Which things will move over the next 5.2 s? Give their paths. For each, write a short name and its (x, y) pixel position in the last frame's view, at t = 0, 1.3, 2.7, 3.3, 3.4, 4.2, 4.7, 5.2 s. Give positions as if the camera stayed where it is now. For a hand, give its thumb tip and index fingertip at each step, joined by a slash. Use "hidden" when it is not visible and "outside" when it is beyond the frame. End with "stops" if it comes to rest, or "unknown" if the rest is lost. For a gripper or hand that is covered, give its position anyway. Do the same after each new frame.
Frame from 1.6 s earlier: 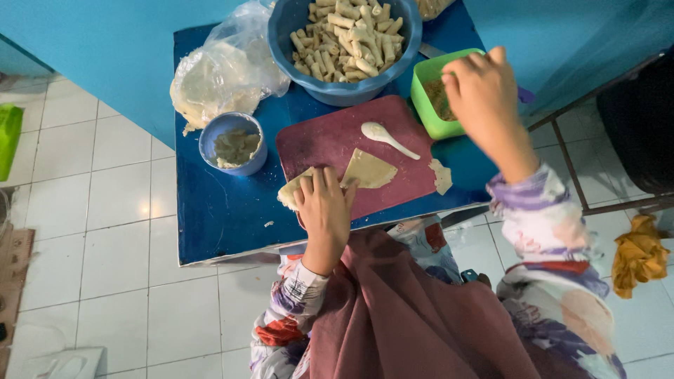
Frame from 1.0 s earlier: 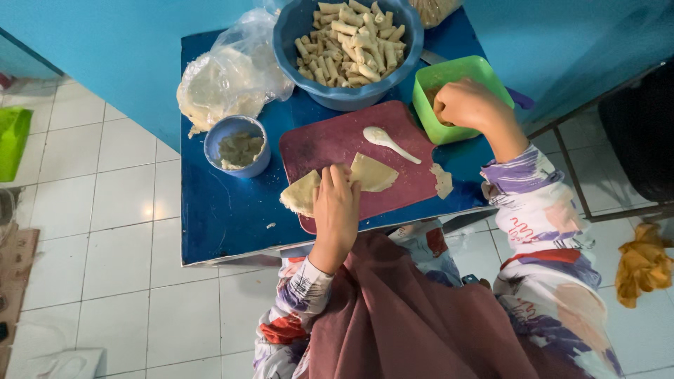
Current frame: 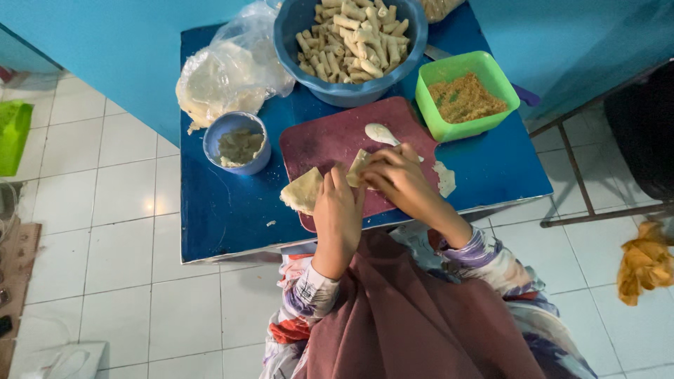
triangular pastry wrapper: (361, 168) (367, 168) (365, 164) (362, 157) (363, 158) (356, 151) (358, 157) (360, 45)
left hand: (363, 185)/(343, 170) (365, 190)/(367, 180) (359, 189)/(363, 178) (357, 179)/(361, 165) (360, 184)/(362, 166) (339, 158)/(337, 132) (332, 209)/(326, 193) (329, 198)/(323, 199)
right hand: (368, 179)/(362, 173) (375, 178)/(373, 170) (377, 185)/(373, 173) (374, 168)/(368, 155) (374, 172)/(370, 158) (369, 159)/(361, 140) (362, 161)/(368, 156) (386, 94)/(380, 61)

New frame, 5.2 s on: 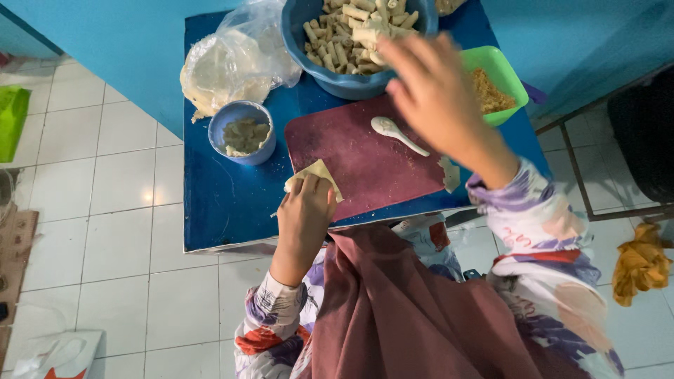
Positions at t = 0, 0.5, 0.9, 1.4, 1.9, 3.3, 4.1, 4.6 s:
triangular pastry wrapper: hidden hidden (322, 180) (320, 178) (324, 186) (370, 154) (358, 170) (358, 176)
left hand: (332, 192)/(326, 192) (332, 191)/(326, 187) (326, 194)/(326, 192) (326, 192)/(323, 190) (316, 181)/(313, 180) (373, 180)/(366, 166) (346, 175)/(352, 171) (342, 177)/(351, 174)
right hand: (393, 87)/(389, 53) (343, 202)/(339, 192) (338, 190)/(338, 184) (339, 200)/(337, 193) (342, 195)/(335, 185) (370, 179)/(378, 166) (371, 208)/(371, 181) (372, 215)/(377, 188)

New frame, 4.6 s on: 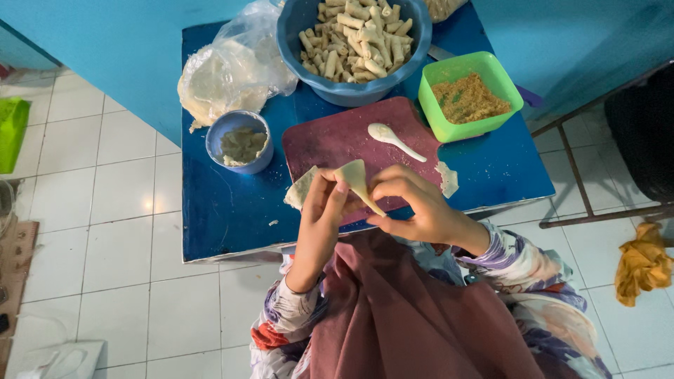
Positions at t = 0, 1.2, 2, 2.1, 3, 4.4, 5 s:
white plastic spoon: (392, 138) (392, 138) (385, 135) (389, 137) (376, 157) (392, 132) (392, 134)
triangular pastry wrapper: (356, 182) (365, 169) (374, 175) stops
left hand: (340, 183)/(349, 180) (332, 181)/(325, 163) (334, 197)/(338, 181) (359, 203)/(367, 184) (369, 200)/(375, 181) (368, 200)/(375, 181) (354, 191)/(345, 179)
right hand: (370, 222)/(375, 194) (402, 137)/(396, 136) (390, 140)/(395, 133) (397, 147)/(400, 126) (380, 167)/(376, 157) (397, 152)/(403, 147) (446, 109)/(440, 111)

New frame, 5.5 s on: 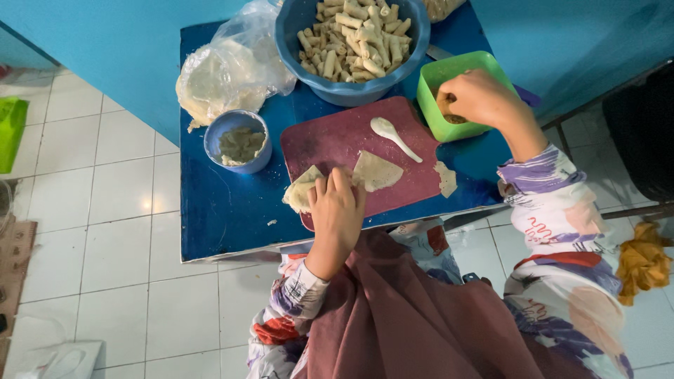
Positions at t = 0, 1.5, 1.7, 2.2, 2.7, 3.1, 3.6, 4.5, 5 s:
triangular pastry wrapper: (375, 173) (372, 172) (369, 170) (374, 170) (370, 169) (369, 169) (367, 164) (365, 161) (366, 155)
left hand: (360, 184)/(348, 176) (362, 179)/(354, 169) (362, 177)/(353, 175) (369, 180)/(362, 172) (372, 185)/(372, 176) (372, 183)/(361, 173) (366, 179)/(362, 177) (364, 175)/(361, 172) (361, 170)/(362, 146)
right hand: (452, 111)/(448, 113) (386, 171)/(383, 164) (378, 179)/(372, 170) (388, 173)/(395, 163) (382, 169)/(383, 162) (385, 183)/(378, 172) (379, 188)/(381, 172) (375, 176)/(376, 167) (374, 170)/(369, 159)

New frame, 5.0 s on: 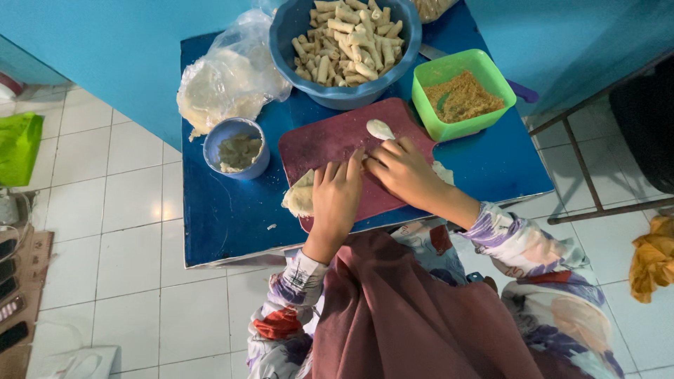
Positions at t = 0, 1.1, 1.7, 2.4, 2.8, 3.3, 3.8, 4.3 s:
triangular pastry wrapper: hidden hidden (324, 190) (326, 191) (356, 147) (357, 160) (357, 165) (367, 170)
left hand: (360, 172)/(360, 148) (303, 188)/(299, 183) (326, 200)/(323, 193) (325, 194)/(318, 183) (341, 152)/(341, 145) (361, 175)/(348, 161) (346, 162)/(342, 155) (368, 184)/(363, 178)
right hand: (374, 172)/(368, 160) (364, 165)/(366, 159) (342, 200)/(335, 188) (340, 182)/(335, 177) (373, 134)/(370, 133) (372, 140)/(370, 141) (372, 145)/(370, 146) (395, 152)/(396, 132)

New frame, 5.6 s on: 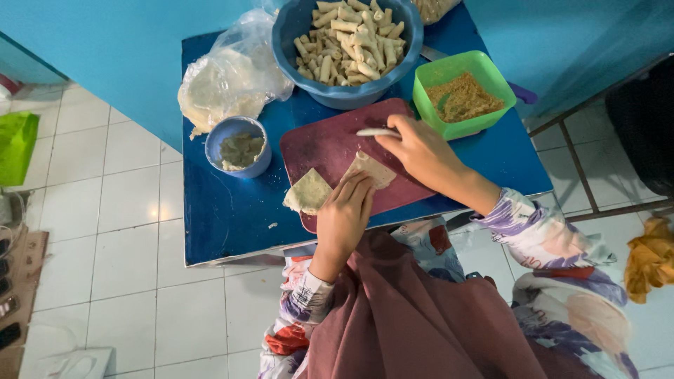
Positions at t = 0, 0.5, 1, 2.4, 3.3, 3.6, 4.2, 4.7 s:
white plastic spoon: (381, 132) (373, 145) (376, 156) (394, 133) stops
left hand: (371, 188)/(370, 180) (365, 191)/(368, 179) (366, 193)/(367, 180) (353, 185)/(343, 176) (366, 190)/(345, 173) (363, 187)/(342, 168) (363, 189)/(362, 180) (367, 197)/(368, 182)
right hand: (383, 144)/(392, 138) (387, 148)/(379, 141) (390, 162)/(380, 154) (453, 114)/(445, 115) (364, 184)/(360, 175) (371, 178)/(371, 170) (391, 172)/(395, 163) (375, 178)/(374, 170)

